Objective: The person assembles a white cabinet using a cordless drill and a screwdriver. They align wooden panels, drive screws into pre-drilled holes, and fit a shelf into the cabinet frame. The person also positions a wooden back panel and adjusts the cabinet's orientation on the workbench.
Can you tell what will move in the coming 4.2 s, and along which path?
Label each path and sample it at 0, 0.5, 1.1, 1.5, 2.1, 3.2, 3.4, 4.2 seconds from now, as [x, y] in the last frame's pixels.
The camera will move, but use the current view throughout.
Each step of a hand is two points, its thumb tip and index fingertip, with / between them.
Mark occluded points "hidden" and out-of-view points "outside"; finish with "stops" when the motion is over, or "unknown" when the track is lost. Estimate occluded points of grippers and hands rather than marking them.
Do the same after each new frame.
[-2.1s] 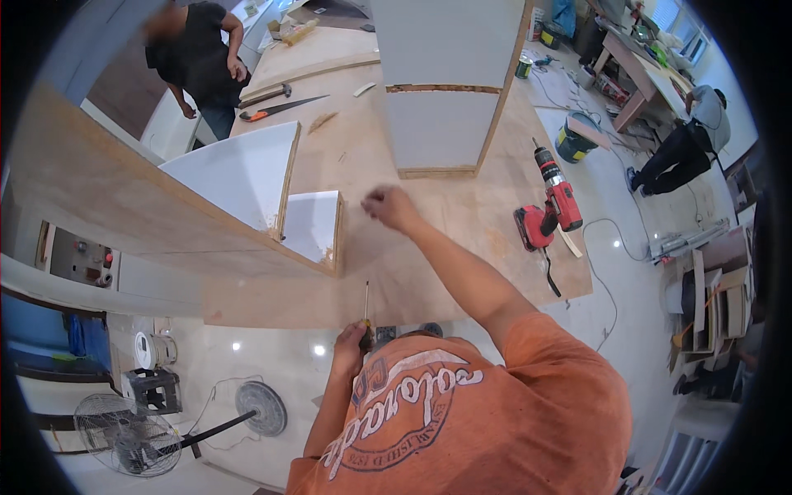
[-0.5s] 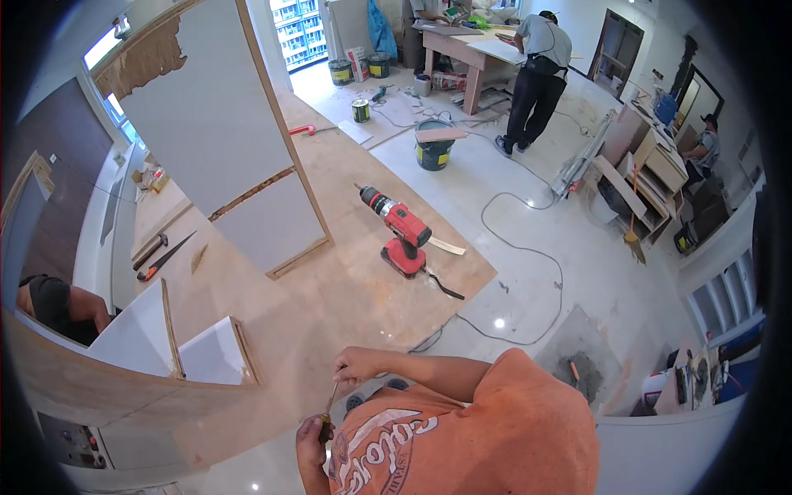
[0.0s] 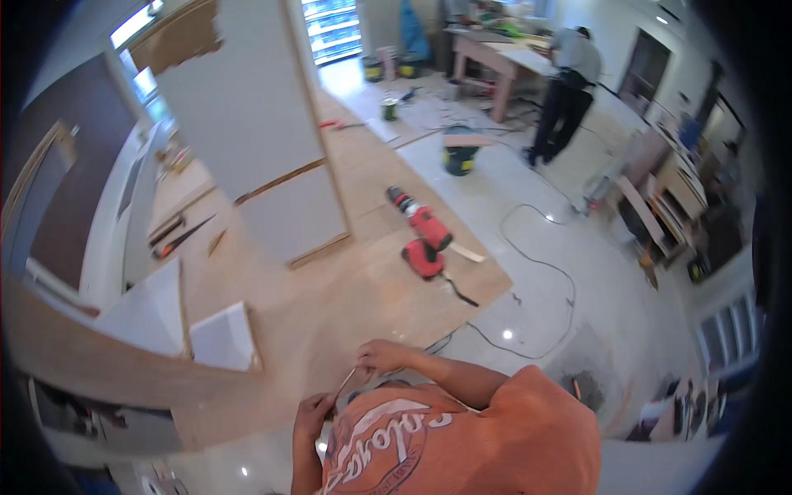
yellow and black screwdriver: [338, 392] [344, 389] [278, 443] [255, 468] hidden [293, 333] stops
red cordless drill: [424, 231] [424, 231] [424, 231] [424, 231] [424, 231] [280, 370] [270, 377] [269, 388]
left hand: [332, 398]/[337, 401] [338, 404]/[333, 398] [279, 447]/[293, 454] [252, 461]/[264, 464] [302, 390]/[299, 369] [255, 365]/[266, 348] [247, 368]/[257, 353] [242, 372]/[248, 358]
right hand: [361, 368]/[359, 365] [353, 366]/[367, 368] [178, 343]/[179, 314] [206, 304]/[209, 305] [411, 275]/[436, 260] [315, 375]/[294, 357] [306, 382]/[286, 358] [304, 397]/[285, 370]

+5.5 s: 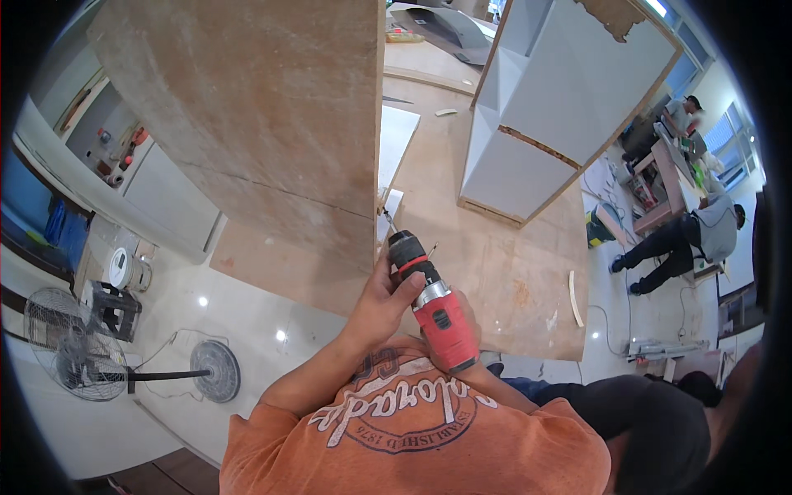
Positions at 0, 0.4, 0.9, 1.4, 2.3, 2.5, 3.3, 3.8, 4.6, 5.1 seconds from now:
yellow and black screwdriver: [432, 250] [432, 250] [432, 250] [432, 250] [432, 250] [432, 250] [432, 250] [432, 250] [422, 274] [427, 271]
red cordless drill: [434, 307] [428, 310] [426, 311] [425, 316] [514, 337] [531, 335] [498, 309] [521, 299] [511, 306] [510, 306]
left hand: [421, 274]/[411, 249] [415, 275]/[414, 258] [387, 237]/[399, 222] [374, 217]/[392, 212] [354, 205]/[365, 210] [350, 210]/[363, 216] [376, 232]/[386, 233] [381, 308]/[388, 308] [390, 281]/[387, 283] [416, 286]/[403, 281]
right hand: [417, 325]/[448, 287] [413, 329]/[444, 290] [413, 332]/[444, 291] [417, 337]/[443, 297] [437, 345]/[464, 296] [449, 341]/[472, 297] [476, 330]/[488, 299] [501, 315]/[513, 293] [491, 325]/[496, 306] [484, 326]/[489, 305]

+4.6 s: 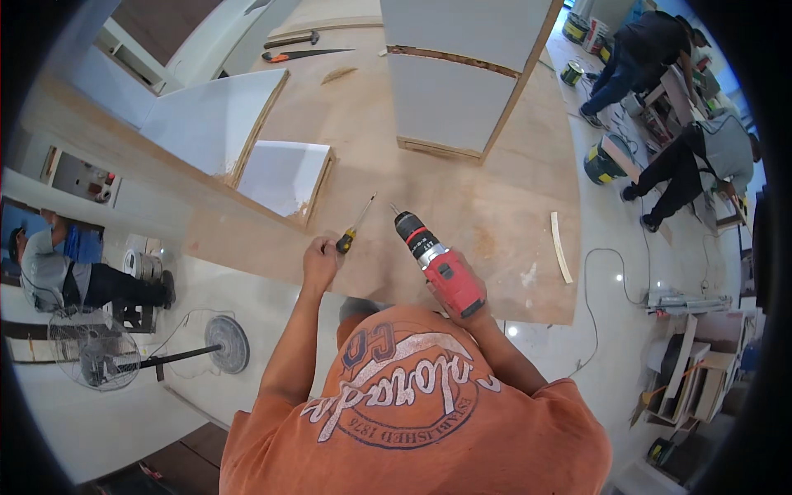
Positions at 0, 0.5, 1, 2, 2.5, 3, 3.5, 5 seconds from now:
yellow and black screwdriver: [351, 231] [362, 227] [364, 134] [333, 111] stops
red cordless drill: [442, 266] [443, 267] [439, 263] [438, 266] [435, 264] [411, 259] [394, 269] [354, 77]
left hand: [334, 241]/[333, 243] [366, 243]/[354, 238] [371, 147]/[363, 154] [367, 128]/[361, 112] [374, 213]/[381, 213] [387, 236]/[400, 238] [393, 252]/[393, 246] [361, 76]/[347, 66]
right hand: [430, 287]/[437, 264] [428, 287]/[434, 261] [422, 290]/[451, 253] [419, 295]/[443, 256] [421, 300]/[446, 245] [416, 295]/[423, 240] [404, 298]/[403, 248] [431, 246]/[444, 229]

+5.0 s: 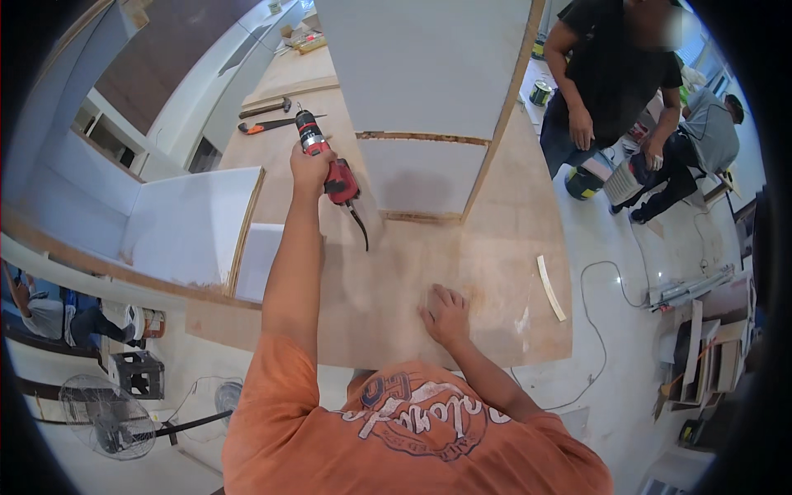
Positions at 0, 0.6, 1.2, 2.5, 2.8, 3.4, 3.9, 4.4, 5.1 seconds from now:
left hand: [333, 155]/[319, 145] [334, 130]/[319, 128] [363, 357]/[362, 349] [296, 406]/[294, 401] [309, 401]/[307, 397] [329, 424]/[328, 422] [301, 393]/[301, 391] [276, 414]/[277, 414] [217, 371]/[222, 368]
right hand: [424, 310]/[434, 292] [422, 313]/[434, 293] [384, 304]/[385, 284] [324, 322]/[315, 313] [182, 238]/[170, 220] [244, 282]/[237, 282] [251, 298]/[248, 266] [229, 288]/[237, 265] [243, 276]/[251, 249]

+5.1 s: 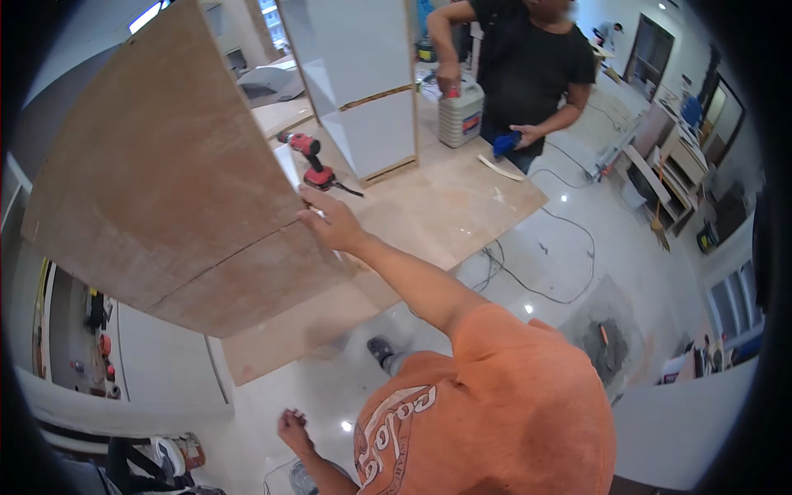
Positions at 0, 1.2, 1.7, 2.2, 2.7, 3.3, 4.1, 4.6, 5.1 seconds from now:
white plywood cabinet with one open side: [173, 198] [173, 198] [173, 198] [173, 198] [173, 198] [173, 198] [163, 274] [162, 273] [144, 218]
left hand: [287, 413]/[289, 410] [199, 338]/[198, 326] [169, 384]/[174, 380] [171, 335]/[178, 333] [185, 271]/[194, 272] [177, 249]/[192, 243] [168, 296]/[183, 295] [172, 293]/[186, 295] [245, 201]/[266, 219]
right hand: [302, 216]/[302, 195] [316, 208]/[321, 186] [261, 230]/[300, 212] [271, 286]/[297, 261] [284, 358]/[305, 344] [149, 358]/[174, 364] [143, 367]/[169, 377] [143, 364]/[164, 380] [134, 259]/[106, 291]

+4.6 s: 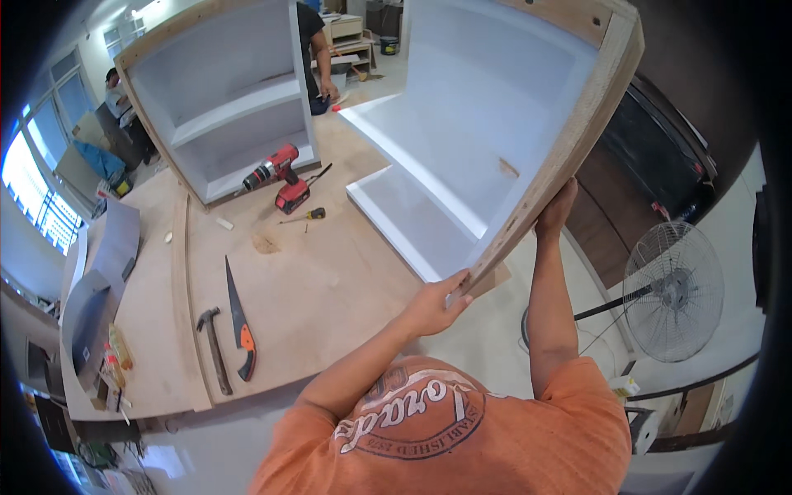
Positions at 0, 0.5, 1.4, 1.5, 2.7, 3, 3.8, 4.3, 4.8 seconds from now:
white plywood cabinet with one open side: [495, 142] [460, 129] [494, 167] [492, 165] [433, 141] [429, 148] stops
left hand: [470, 299]/[464, 274] [374, 156]/[383, 165] [404, 190]/[403, 190] [407, 193]/[405, 193] [288, 301]/[282, 295] [310, 367]/[297, 341] [320, 381]/[307, 345] unknown
right hand: [570, 178]/[561, 166] [500, 190]/[565, 180] [577, 207]/[584, 191] [580, 204]/[587, 186] [558, 163]/[568, 154] [409, 237]/[419, 197] [401, 243]/[380, 215] stops

